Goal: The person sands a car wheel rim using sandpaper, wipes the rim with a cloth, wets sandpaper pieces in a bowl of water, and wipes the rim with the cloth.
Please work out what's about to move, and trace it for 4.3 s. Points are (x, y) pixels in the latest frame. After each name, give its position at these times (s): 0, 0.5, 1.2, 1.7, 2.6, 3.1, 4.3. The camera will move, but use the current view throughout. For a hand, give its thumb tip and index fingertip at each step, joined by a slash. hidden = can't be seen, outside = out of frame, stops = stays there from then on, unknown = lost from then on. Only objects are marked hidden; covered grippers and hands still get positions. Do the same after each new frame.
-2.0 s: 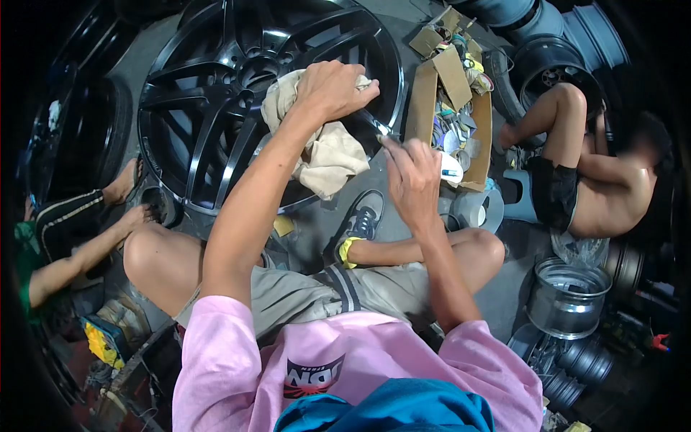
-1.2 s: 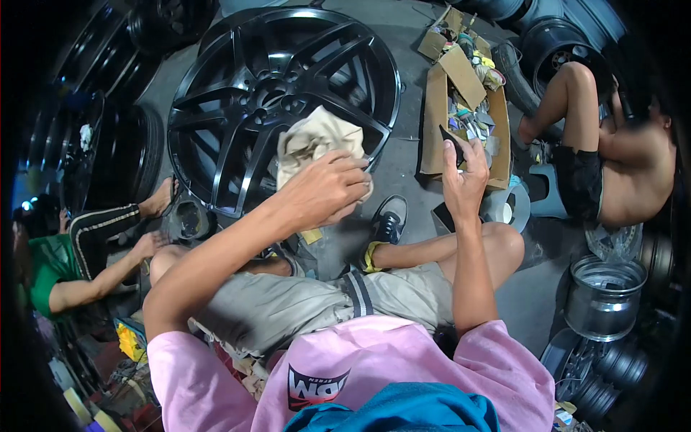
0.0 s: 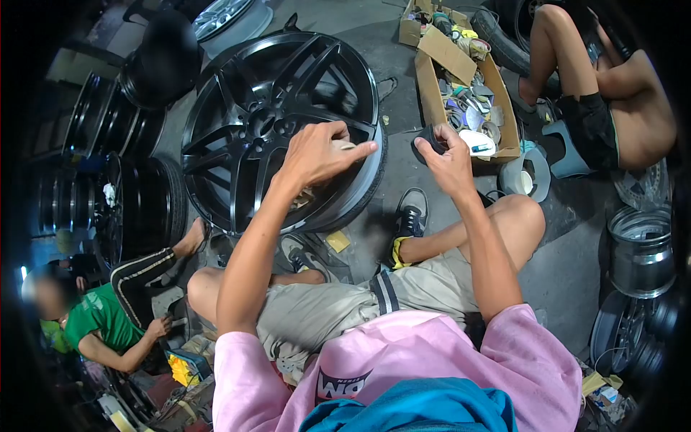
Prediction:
beige cloth: (324, 167) (321, 171) (314, 175) (319, 176) (302, 150) (301, 151) (296, 150)
dark sandpaper piece: (430, 139) (426, 143) (411, 148) (415, 143) (370, 130) (368, 132) (375, 104)
left hand: (372, 148)/(339, 151) (373, 135)/(340, 148) (372, 131)/(339, 144) (364, 126)/(340, 140) (334, 98)/(323, 99) (341, 100)/(328, 102) (339, 94)/(327, 103)
right hand: (420, 140)/(433, 142) (411, 144)/(421, 140) (402, 153)/(409, 148) (409, 139)/(407, 147) (373, 148)/(364, 126) (374, 147)/(364, 127) (376, 114)/(373, 97)

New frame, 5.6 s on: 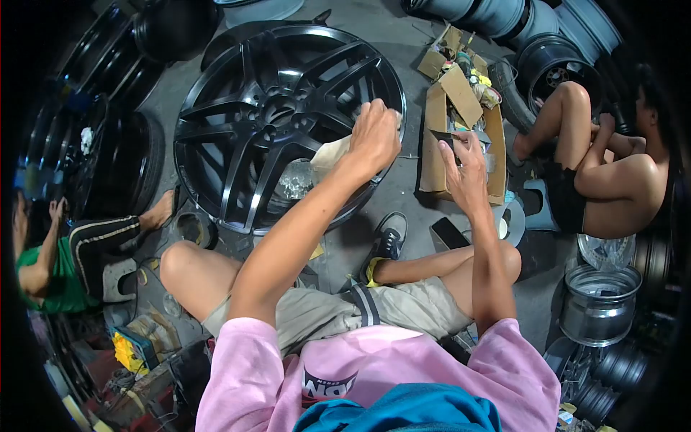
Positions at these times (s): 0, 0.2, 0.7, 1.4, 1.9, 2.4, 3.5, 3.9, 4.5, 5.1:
beige cloth: (337, 153) (335, 139) (334, 106) (326, 135) (314, 131) stops
dark sandpaper piece: (446, 143) (454, 144) (442, 152) (436, 150) (422, 130) (404, 105) (401, 95) (400, 102) (396, 122) (399, 110)
left hand: (392, 127)/(392, 119) (381, 94)/(381, 92) (389, 58)/(386, 55) (397, 122)/(408, 115) (388, 121)/(368, 122) stops
right hand: (443, 146)/(446, 143) (451, 148)/(454, 145) (441, 156)/(445, 156) (435, 151)/(437, 148) (418, 141)/(424, 136) (403, 119)/(405, 103) (401, 107)/(403, 94) (399, 115)/(403, 101) (399, 133)/(400, 117) (399, 123)/(401, 108)

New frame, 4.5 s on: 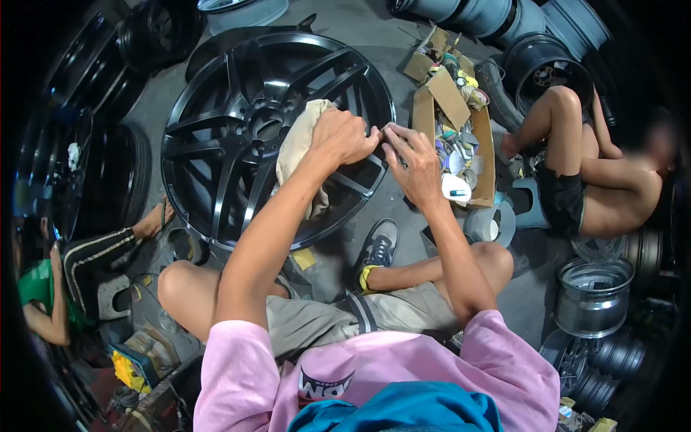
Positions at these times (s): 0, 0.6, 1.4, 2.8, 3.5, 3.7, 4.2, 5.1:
dark sandpaper piece: (387, 134) (389, 121) (388, 112) (385, 107) (387, 115) stops
right hand: (390, 145)/(391, 129) (389, 135)/(391, 119) (387, 129)/(390, 113) (388, 128)/(389, 110) (394, 134)/(390, 116) (394, 131)/(390, 113) (393, 134)/(390, 116) (390, 128)/(389, 111)

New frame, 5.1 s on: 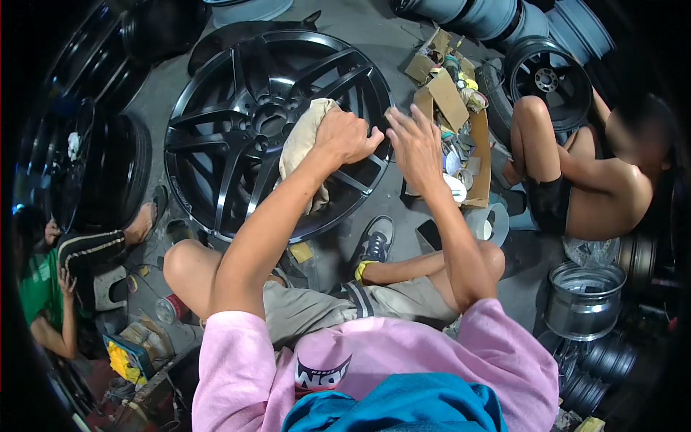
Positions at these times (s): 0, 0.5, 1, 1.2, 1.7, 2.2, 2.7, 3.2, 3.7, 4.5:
beige cloth: (302, 143) (302, 143) (323, 140) (336, 113) (332, 141) (342, 131) (340, 123) (329, 124) (329, 124) (312, 149)
dark sandpaper piece: (390, 114) (388, 96) (386, 166) (429, 178) (438, 179) (441, 184) (439, 186) (430, 183) (421, 161) (423, 173)
left hand: (377, 132)/(354, 137) (375, 131)/(353, 136) (367, 73)/(359, 86) (375, 25)/(365, 36) (401, 151)/(398, 143) (399, 119)/(392, 110) (397, 99)/(386, 72) (386, 176)/(382, 101) (393, 157)/(373, 99) (398, 155)/(359, 142)
right hand: (391, 129)/(391, 112) (391, 114)/(389, 99) (393, 187)/(391, 169) (428, 187)/(425, 178) (439, 187)/(437, 180) (444, 191)/(440, 188) (455, 181)/(439, 186) (452, 173)/(426, 173) (423, 158)/(416, 159) (420, 175)/(417, 177)

